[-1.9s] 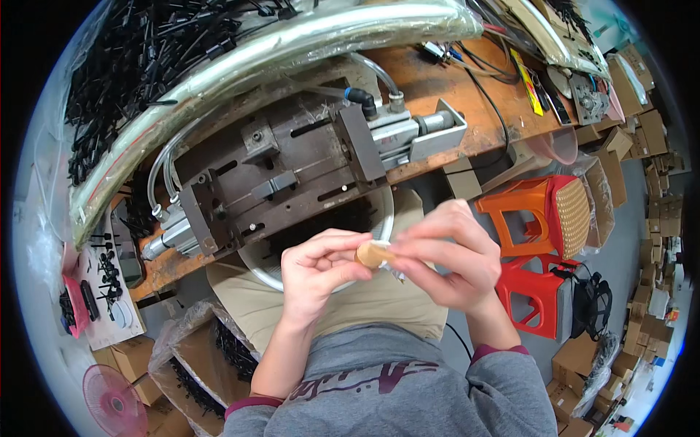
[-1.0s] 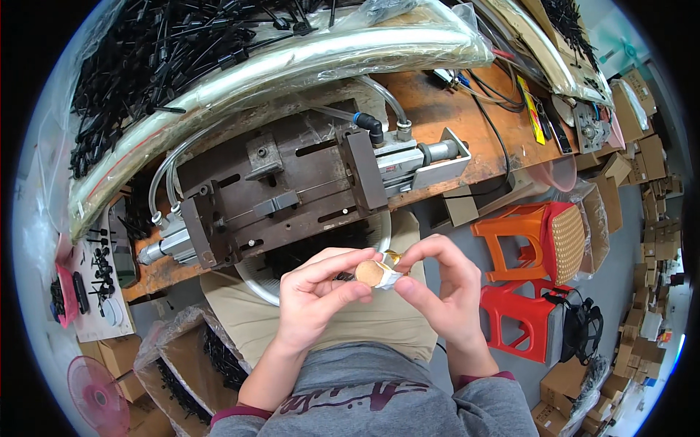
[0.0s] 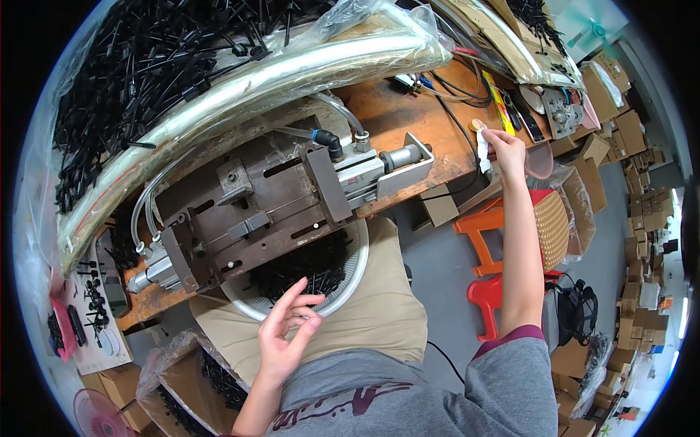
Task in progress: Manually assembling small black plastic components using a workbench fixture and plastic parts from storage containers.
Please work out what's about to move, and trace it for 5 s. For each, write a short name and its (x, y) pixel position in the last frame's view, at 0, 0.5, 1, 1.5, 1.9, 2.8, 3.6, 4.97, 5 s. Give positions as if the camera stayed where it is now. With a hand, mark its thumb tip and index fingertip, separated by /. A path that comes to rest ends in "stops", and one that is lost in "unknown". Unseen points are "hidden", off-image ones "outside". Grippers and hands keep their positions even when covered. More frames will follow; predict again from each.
black plastic applicator stem: (141, 144) (141, 144) (141, 144) (141, 144) (141, 144) (141, 144) (140, 141) (205, 233) (205, 233)
black plastic applicator stem: hidden hidden hidden hidden hidden hidden (227, 78) (258, 214) (258, 214)
left hand: (315, 319)/(301, 280) (293, 348)/(266, 284) unknown
right hand: (483, 130)/(483, 132) (504, 166)/(502, 160) (333, 319)/(312, 295) (335, 326)/(323, 299) (335, 324)/(322, 294) (247, 132)/(229, 114) (212, 94)/(247, 70) (283, 270)/(272, 251) (283, 270)/(271, 251)

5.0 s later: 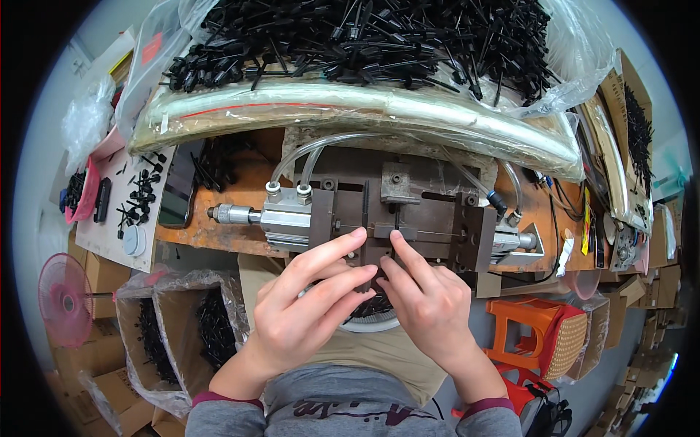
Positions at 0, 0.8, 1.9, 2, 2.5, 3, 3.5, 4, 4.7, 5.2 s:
black plastic applicator stem: (364, 219) (366, 229) (396, 221) (395, 218) hidden hidden hidden hidden hidden hidden
black plastic applicator stem: hidden hidden (503, 142) (507, 175) (404, 237) (395, 222) hidden hidden hidden hidden
black plastic applicator stem: hidden hidden hidden hidden hidden (458, 66) (396, 214) (396, 228) (396, 221) hidden
black plastic applicator stem: hidden hidden hidden hidden hidden hidden hidden (400, 66) (519, 102) (403, 237)
left hand: (362, 293)/(364, 267) (361, 300)/(362, 276) (393, 291)/(398, 265) (400, 285)/(407, 244) (389, 43)/(387, 40) (449, 61)/(462, 47) (376, 292)/(395, 265) (389, 290)/(394, 273) (387, 289)/(392, 270) (333, 68)/(317, 64)
right hand: (391, 282)/(392, 262) (394, 248)/(403, 228) (530, 172)/(523, 156) (503, 233)/(510, 192) (401, 294)/(401, 280) (393, 286)/(394, 273) (435, 191)/(446, 177) (407, 66)/(405, 55) (538, 108)/(516, 90) (407, 292)/(405, 277)

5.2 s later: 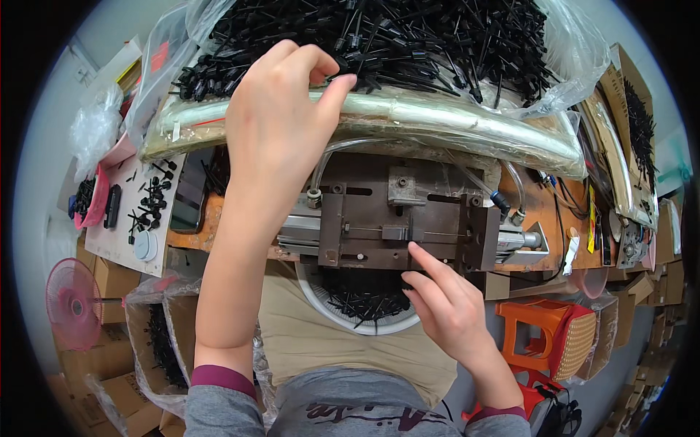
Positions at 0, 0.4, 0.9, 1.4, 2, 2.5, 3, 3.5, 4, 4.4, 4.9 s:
black plastic applicator stem: (410, 238) (404, 225) (398, 251) hidden hidden hidden hidden hidden hidden hidden hidden
black plastic applicator stem: hidden (358, 76) (333, 55) (400, 217) (404, 224) (405, 228) hidden hidden hidden hidden hidden
black plastic applicator stem: hidden hidden hidden (379, 44) (494, 62) (463, 235) (432, 297) (420, 304) (423, 307) (420, 310) (417, 313)
left hand: (339, 77)/(324, 74) (364, 85)/(345, 78) (329, 87)/(320, 71) (397, 296)/(399, 267) (395, 284)/(400, 269) (406, 293)/(409, 269) (403, 348)/(418, 330) (392, 349)/(408, 331) (392, 357)/(405, 340) stops
right hand: (415, 292)/(413, 277) (411, 286)/(407, 271) (424, 224)/(432, 207) (388, 52)/(390, 38) (507, 63)/(499, 50) (464, 220)/(465, 217) (457, 264)/(433, 265) (439, 270)/(423, 273) (455, 263)/(433, 268) (448, 271)/(426, 274) (440, 282)/(419, 283)

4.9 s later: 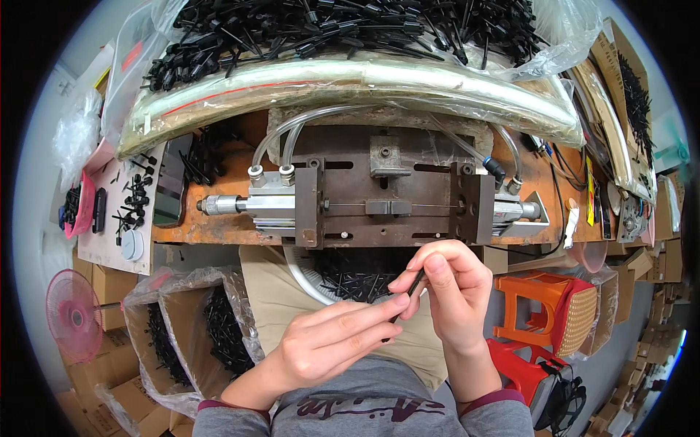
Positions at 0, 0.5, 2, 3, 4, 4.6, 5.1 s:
black plastic applicator stem: (408, 295) (409, 297) (386, 196) hidden hidden hidden hidden
left hand: (383, 344)/(393, 325) (384, 343)/(394, 323) (385, 261)/(387, 247) (345, 308)/(348, 287) (345, 315)/(345, 313) (374, 330)/(371, 309) (384, 343)/(379, 318)
right hand: (431, 260)/(409, 262) (431, 263)/(411, 265) (357, 358)/(363, 335) (333, 358)/(357, 345) (370, 298)/(365, 291) (396, 319)/(391, 288) (416, 342)/(402, 292)

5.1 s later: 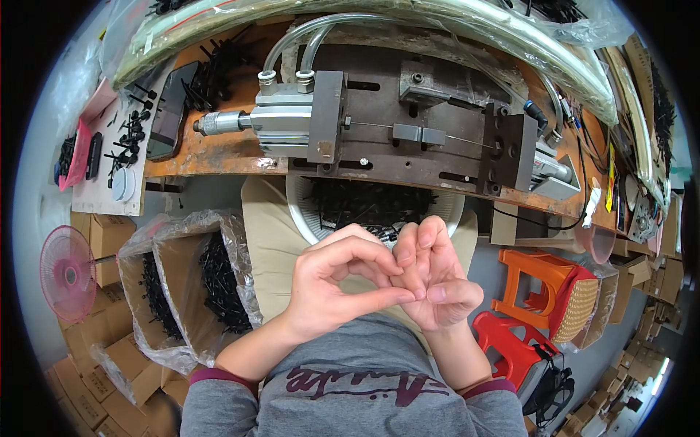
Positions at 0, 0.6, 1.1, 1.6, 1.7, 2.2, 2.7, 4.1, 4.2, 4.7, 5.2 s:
left hand: (398, 296)/(397, 265) (401, 315)/(401, 278) (400, 309)/(407, 287) (395, 307)/(407, 295) (398, 308)/(408, 295) (397, 311)/(407, 298) (390, 309)/(397, 293) (381, 304)/(380, 302) (381, 305)/(378, 304) (381, 305)/(376, 305) (381, 311)/(387, 299)
right hand: (436, 298)/(427, 236) (441, 313)/(437, 241) (437, 311)/(436, 241) (434, 309)/(433, 239) (436, 309)/(435, 238) (433, 312)/(438, 240) (437, 317)/(457, 245) (405, 307)/(428, 237) (402, 307)/(426, 231) (400, 311)/(436, 211) (415, 324)/(432, 212)

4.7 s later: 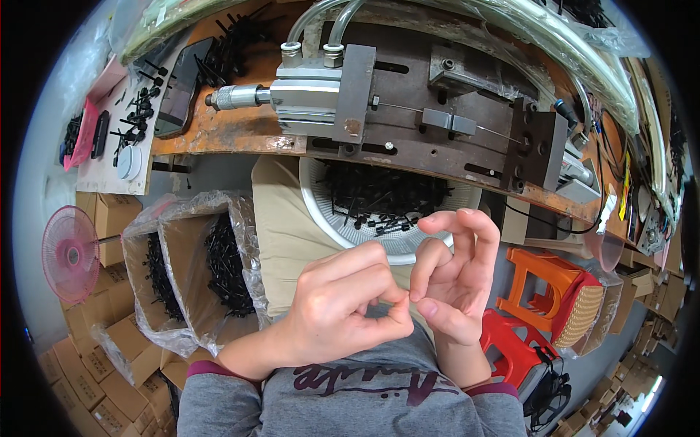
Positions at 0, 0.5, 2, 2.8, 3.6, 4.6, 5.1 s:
left hand: (398, 299)/(393, 300) (397, 307)/(406, 294) (410, 309)/(419, 290) (402, 316)/(415, 312) (403, 331)/(410, 316) (397, 329)/(405, 315) (397, 325)/(408, 310)
right hand: (418, 308)/(463, 205) (432, 322)/(459, 206) (441, 315)/(440, 211) (438, 322)/(443, 213) (435, 340)/(472, 225) (422, 339)/(468, 218) (426, 332)/(478, 214)

